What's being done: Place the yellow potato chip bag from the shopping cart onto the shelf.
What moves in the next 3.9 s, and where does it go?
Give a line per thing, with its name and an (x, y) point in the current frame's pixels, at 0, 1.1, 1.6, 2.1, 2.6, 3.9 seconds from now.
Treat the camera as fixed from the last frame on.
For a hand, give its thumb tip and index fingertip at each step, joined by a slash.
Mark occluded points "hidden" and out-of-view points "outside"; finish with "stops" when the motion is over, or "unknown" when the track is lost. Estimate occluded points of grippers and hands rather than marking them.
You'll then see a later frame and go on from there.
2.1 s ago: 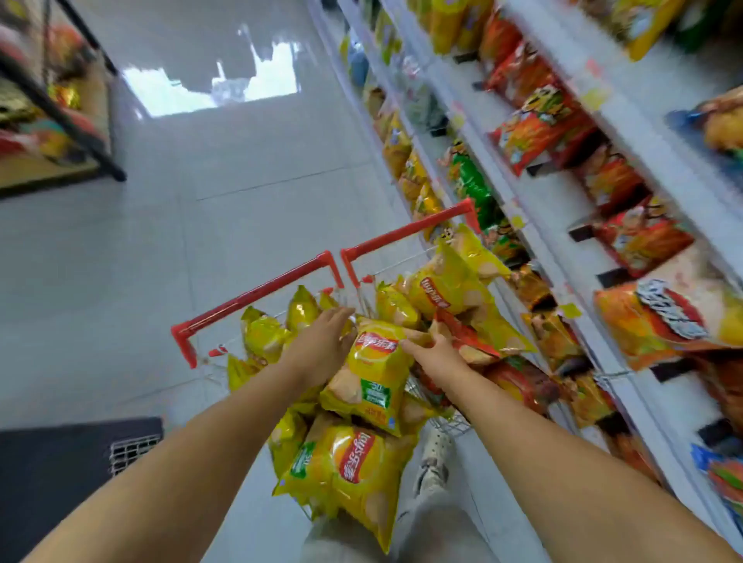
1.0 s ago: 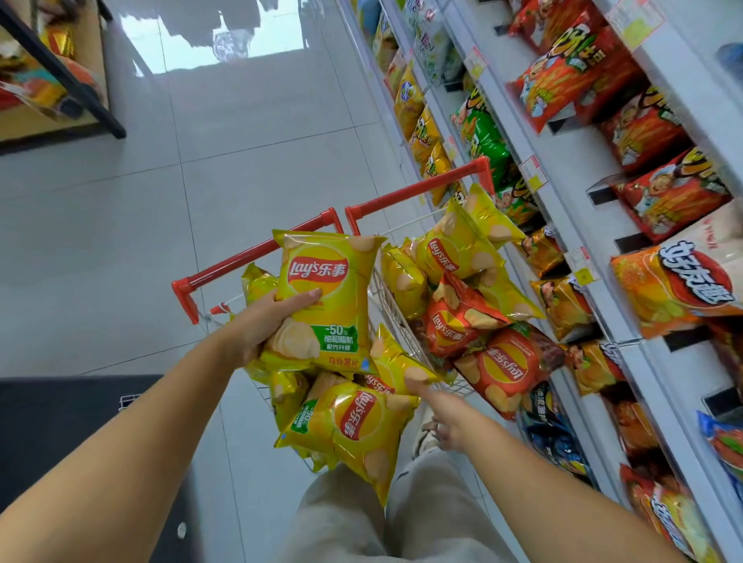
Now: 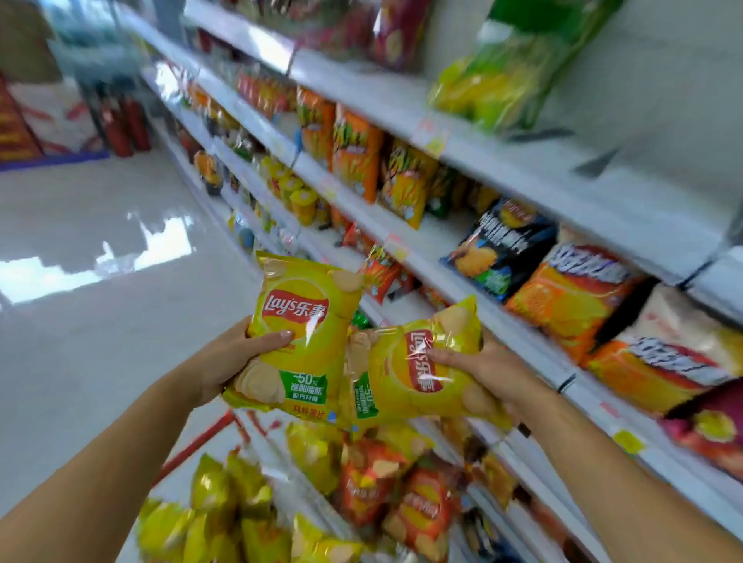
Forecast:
yellow Lay's chip bag: (296, 337) (613, 26) (632, 29) (624, 6) (627, 5) (643, 66)
yellow Lay's chip bag: (418, 371) (648, 70) (658, 70) (644, 72) (664, 68) (680, 57)
left hand: (302, 338)/(306, 320) (553, 53)/(543, 62) (589, 46)/(561, 42) (562, 25)/(552, 28) (568, 35)/(539, 40) (610, 80)/(575, 50)
right hand: (431, 343)/(451, 321) (651, 42)/(666, 18) (658, 42)/(663, 24) (657, 35)/(655, 17) (566, 111)/(568, 87) (610, 96)/(678, 54)

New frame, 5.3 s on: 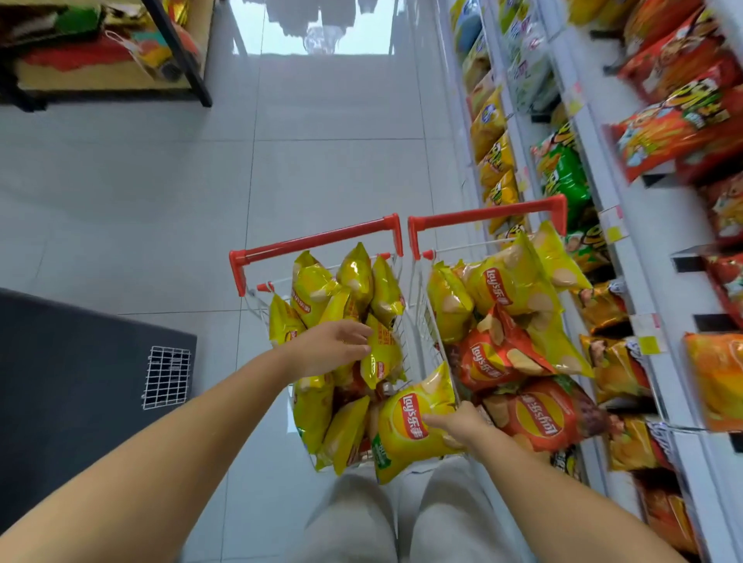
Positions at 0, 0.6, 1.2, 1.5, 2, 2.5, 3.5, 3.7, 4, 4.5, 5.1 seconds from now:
yellow Lay's chip bag: (414, 424) (506, 389) outside hidden hidden hidden hidden hidden hidden hidden hidden
yellow Lay's chip bag: (339, 313) (339, 313) (339, 313) (339, 313) (339, 313) (339, 313) (339, 313) (339, 313) (336, 330) (325, 340) (285, 354)
left hand: (373, 345)/(376, 330) (478, 385)/(467, 317) outside unknown
right hand: (425, 414)/(460, 408) (537, 379)/(529, 376) unknown

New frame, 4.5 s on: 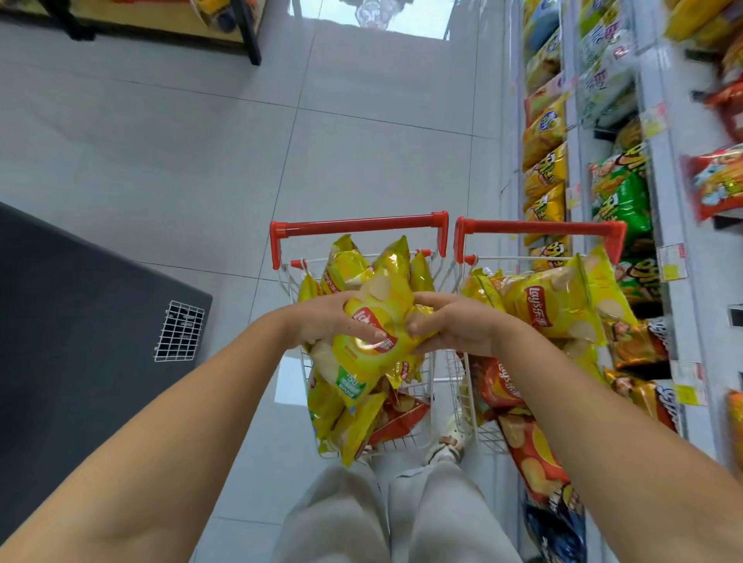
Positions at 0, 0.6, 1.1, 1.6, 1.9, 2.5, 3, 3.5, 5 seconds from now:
yellow Lay's chip bag: (369, 334) (320, 339) (370, 330) (390, 326) (424, 330) stops
yellow Lay's chip bag: (479, 290) (479, 290) (479, 290) (484, 309) (500, 304) (543, 294) (473, 274) (625, 224) hidden
yellow Lay's chip bag: (551, 304) (551, 304) (551, 304) (551, 304) (551, 304) (537, 300) (527, 298) outside hidden
left hand: (381, 327)/(382, 306) (329, 322)/(325, 315) (387, 320)/(368, 306) (393, 323)/(352, 288) (441, 295)/(424, 251) (544, 317)/(545, 282) (501, 281)/(463, 263) (687, 253)/(621, 218) unknown
right hand: (405, 313)/(393, 301) (386, 363)/(419, 341) (474, 318)/(485, 308) (499, 315)/(505, 321) (535, 313)/(530, 314) (638, 263)/(622, 263) (549, 317)/(552, 322) outside unknown

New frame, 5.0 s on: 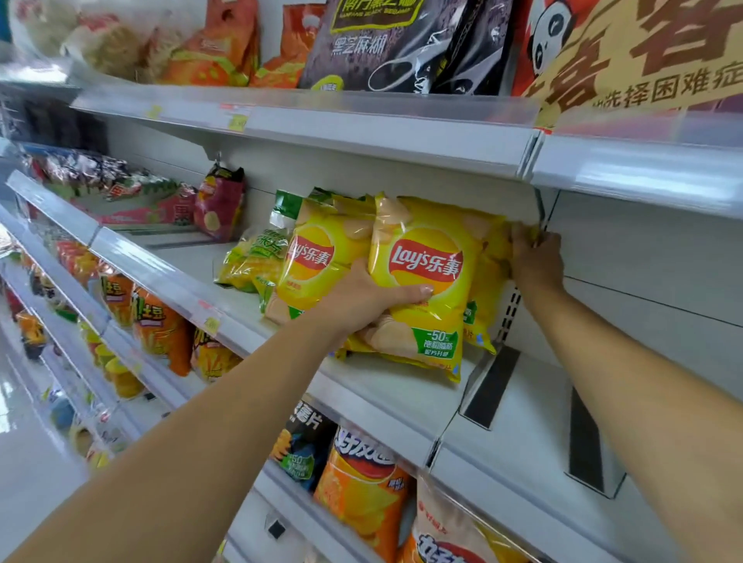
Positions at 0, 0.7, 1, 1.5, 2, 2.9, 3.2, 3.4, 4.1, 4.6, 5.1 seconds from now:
yellow Lay's chip bag: (424, 284) (440, 296) (445, 297) (448, 296) (456, 268) stops
yellow Lay's chip bag: (490, 279) (501, 260) (513, 263) (512, 260) hidden hidden hidden hidden hidden hidden hidden
yellow Lay's chip bag: outside outside outside outside outside outside outside outside outside (13, 529) (236, 332)
yellow Lay's chip bag: outside outside outside outside outside outside outside outside outside (197, 464) (430, 281)
left hand: (432, 291)/(397, 263) (444, 293)/(399, 262) (465, 306)/(419, 261) (447, 306)/(419, 266) outside/(114, 544) outside outside outside outside outside/(59, 523) (204, 393)/(260, 341)
right hand: (506, 222)/(514, 241) (474, 325)/(475, 329) (507, 271)/(526, 262) (458, 282)/(497, 278) (175, 559)/(170, 533) outside outside outside outside (249, 467)/(274, 454) (454, 279)/(481, 256)

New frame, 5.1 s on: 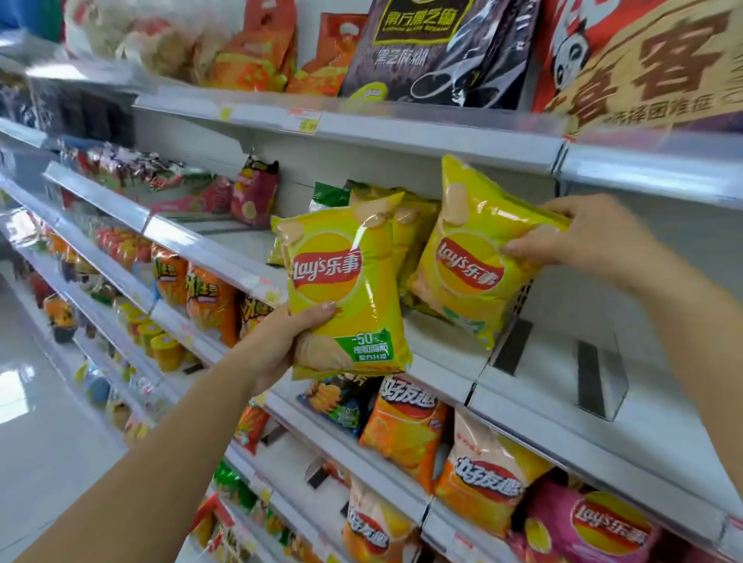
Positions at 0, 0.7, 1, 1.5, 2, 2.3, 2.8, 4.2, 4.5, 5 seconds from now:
yellow Lay's chip bag: (340, 288) (368, 289) (384, 301) (620, 314) (608, 286) (603, 289) (600, 289) hidden hidden hidden
yellow Lay's chip bag: (478, 253) (462, 285) (467, 281) (476, 271) stops
left hand: (339, 322)/(346, 298) (358, 318)/(359, 301) (373, 328)/(376, 309) (540, 302)/(525, 296) (531, 307)/(539, 289) (526, 306)/(538, 291) (509, 328)/(520, 311) outside outside outside
right hand: (500, 249)/(517, 234) (454, 292)/(479, 274) (483, 280)/(509, 267) (618, 294)/(603, 295) (581, 298)/(576, 284) (593, 302)/(587, 295) (574, 296)/(616, 290) outside outside outside

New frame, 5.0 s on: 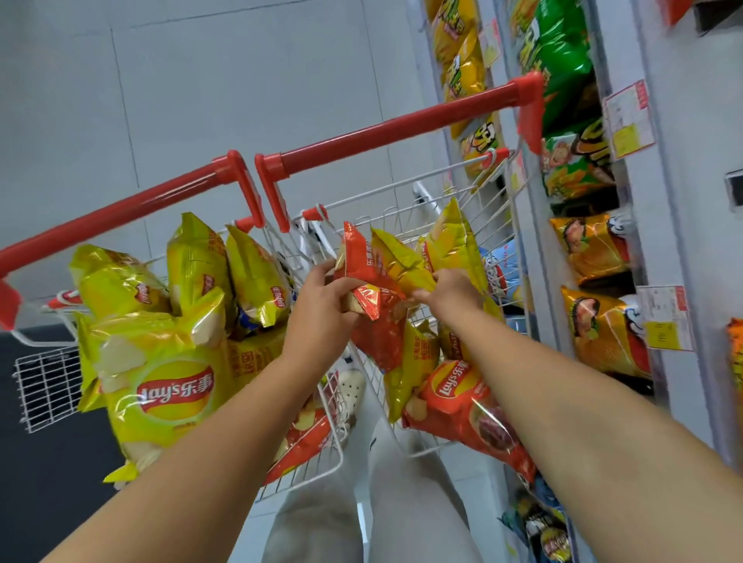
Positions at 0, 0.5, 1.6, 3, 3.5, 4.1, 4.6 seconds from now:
yellow Lay's chip bag: (403, 265) (495, 252) (351, 246) hidden hidden hidden hidden
yellow Lay's chip bag: (455, 246) hidden (492, 246) hidden hidden hidden hidden
red Lay's chip bag: (371, 300) (378, 307) (396, 383) hidden hidden hidden hidden
left hand: (362, 306)/(363, 279) (414, 317)/(387, 236) (353, 250)/(347, 230) unknown
right hand: (415, 290)/(435, 285) (573, 259)/(585, 265) (517, 267)/(526, 283) unknown

